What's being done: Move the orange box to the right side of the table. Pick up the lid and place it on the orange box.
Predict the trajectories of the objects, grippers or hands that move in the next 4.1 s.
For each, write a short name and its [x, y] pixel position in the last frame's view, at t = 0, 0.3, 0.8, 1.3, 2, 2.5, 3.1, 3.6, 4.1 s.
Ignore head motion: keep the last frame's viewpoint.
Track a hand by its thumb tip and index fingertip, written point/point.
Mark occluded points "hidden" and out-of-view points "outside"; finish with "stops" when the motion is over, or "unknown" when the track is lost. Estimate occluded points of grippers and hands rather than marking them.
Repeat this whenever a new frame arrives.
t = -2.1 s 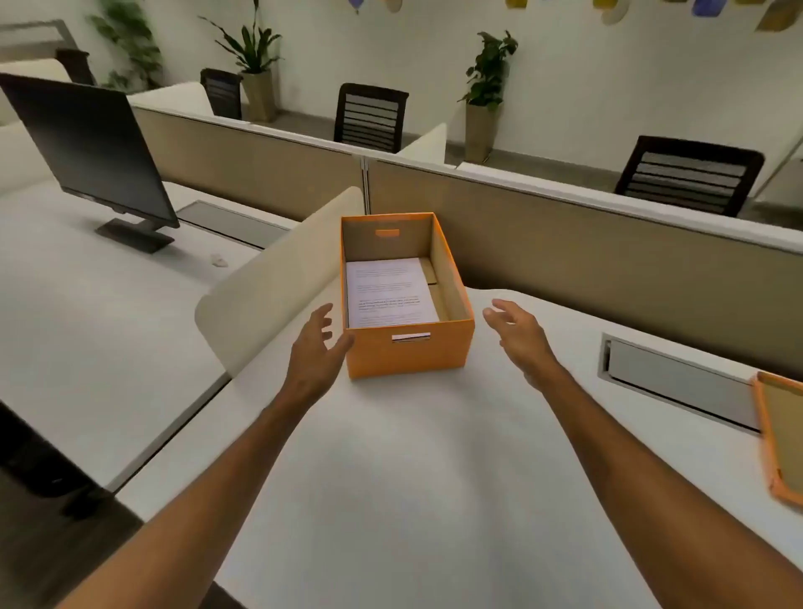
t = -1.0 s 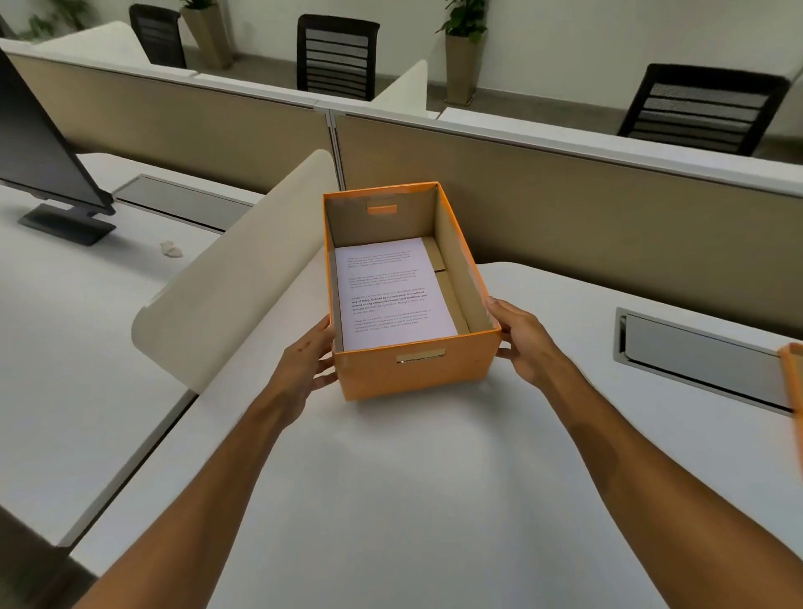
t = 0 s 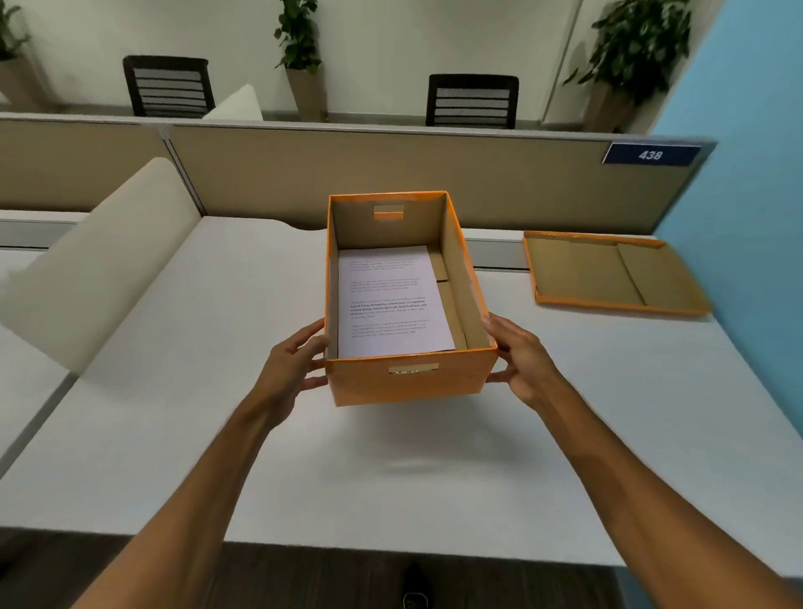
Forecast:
orange cardboard box: [406, 301] [431, 340] [445, 393] [447, 390] [407, 383] stops
left hand: [329, 332]/[331, 318] [340, 385]/[344, 364] [350, 442]/[355, 419] [359, 444]/[362, 423] [539, 445]/[521, 400] [672, 396]/[648, 359] [630, 315]/[605, 293] [570, 289]/[537, 278] [561, 287]/[539, 279]
right hand: [482, 320]/[477, 315] [518, 386]/[510, 373] [537, 454]/[526, 443] [543, 451]/[538, 436] [659, 452]/[653, 429] [762, 396]/[749, 378] [719, 321]/[718, 314] [697, 306]/[714, 303] [695, 304]/[699, 295]

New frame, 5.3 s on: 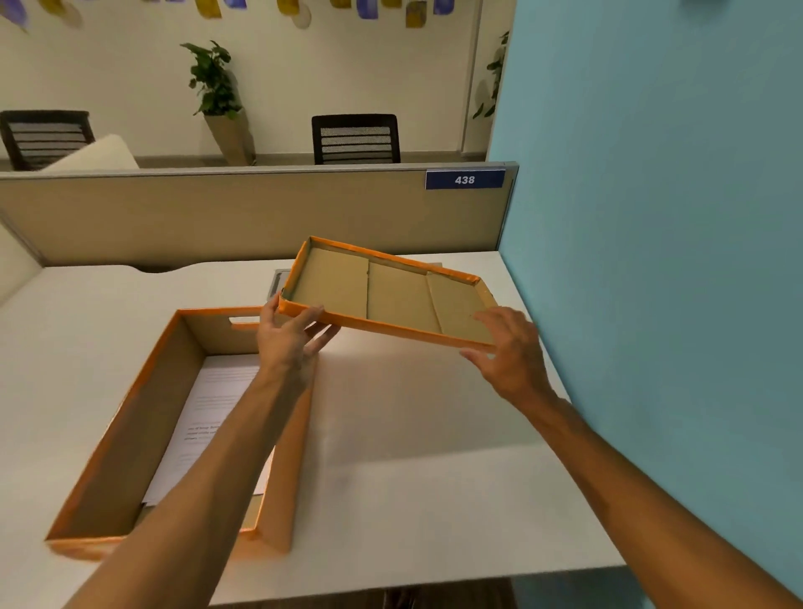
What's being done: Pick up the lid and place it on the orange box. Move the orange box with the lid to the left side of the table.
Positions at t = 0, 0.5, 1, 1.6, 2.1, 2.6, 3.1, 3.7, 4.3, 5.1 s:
orange box lid: [391, 295] [327, 297] [212, 240] [174, 227] [192, 332] [199, 393] [207, 400] [210, 407] [219, 404] [236, 422]
left hand: [321, 313]/[291, 293] [216, 310]/[188, 290] [90, 324]/[89, 293] [39, 324]/[73, 308] [41, 391]/[67, 385] [66, 454]/[88, 449] [68, 465]/[93, 456] [72, 475]/[98, 463] [100, 421]/[101, 397] [160, 315]/[171, 331]
right hand: [461, 354]/[477, 319] [395, 361]/[401, 350] [239, 338]/[268, 322] [187, 290]/[242, 262] [240, 367]/[266, 357] [243, 434]/[265, 420] [257, 440]/[282, 426] [259, 452]/[280, 436] [260, 407]/[293, 385] [292, 307]/[303, 303]

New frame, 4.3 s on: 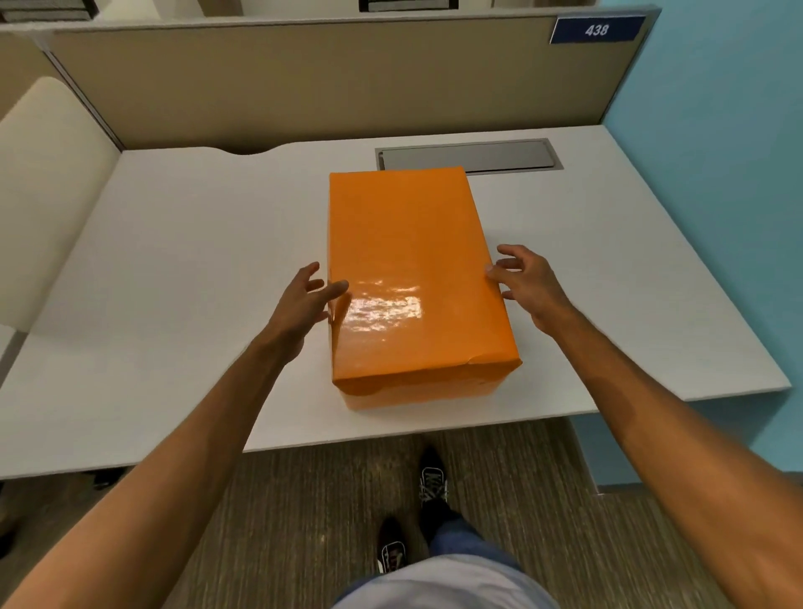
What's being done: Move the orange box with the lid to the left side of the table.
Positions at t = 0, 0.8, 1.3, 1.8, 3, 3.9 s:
orange cardboard box: [424, 393] hidden hidden hidden [438, 390] [328, 343]
orange box lid: [414, 270] [410, 282] [411, 286] [414, 280] [416, 270] [296, 228]
left hand: [348, 278]/[318, 261] [340, 182]/[338, 203] [338, 188]/[340, 206] [346, 199]/[322, 201] [352, 281]/[336, 266] [220, 244]/[206, 233]
right hand: [486, 263]/[499, 246] [466, 174]/[466, 172] [462, 182]/[466, 179] [469, 185]/[470, 191] [493, 273]/[491, 262] [373, 218]/[378, 210]

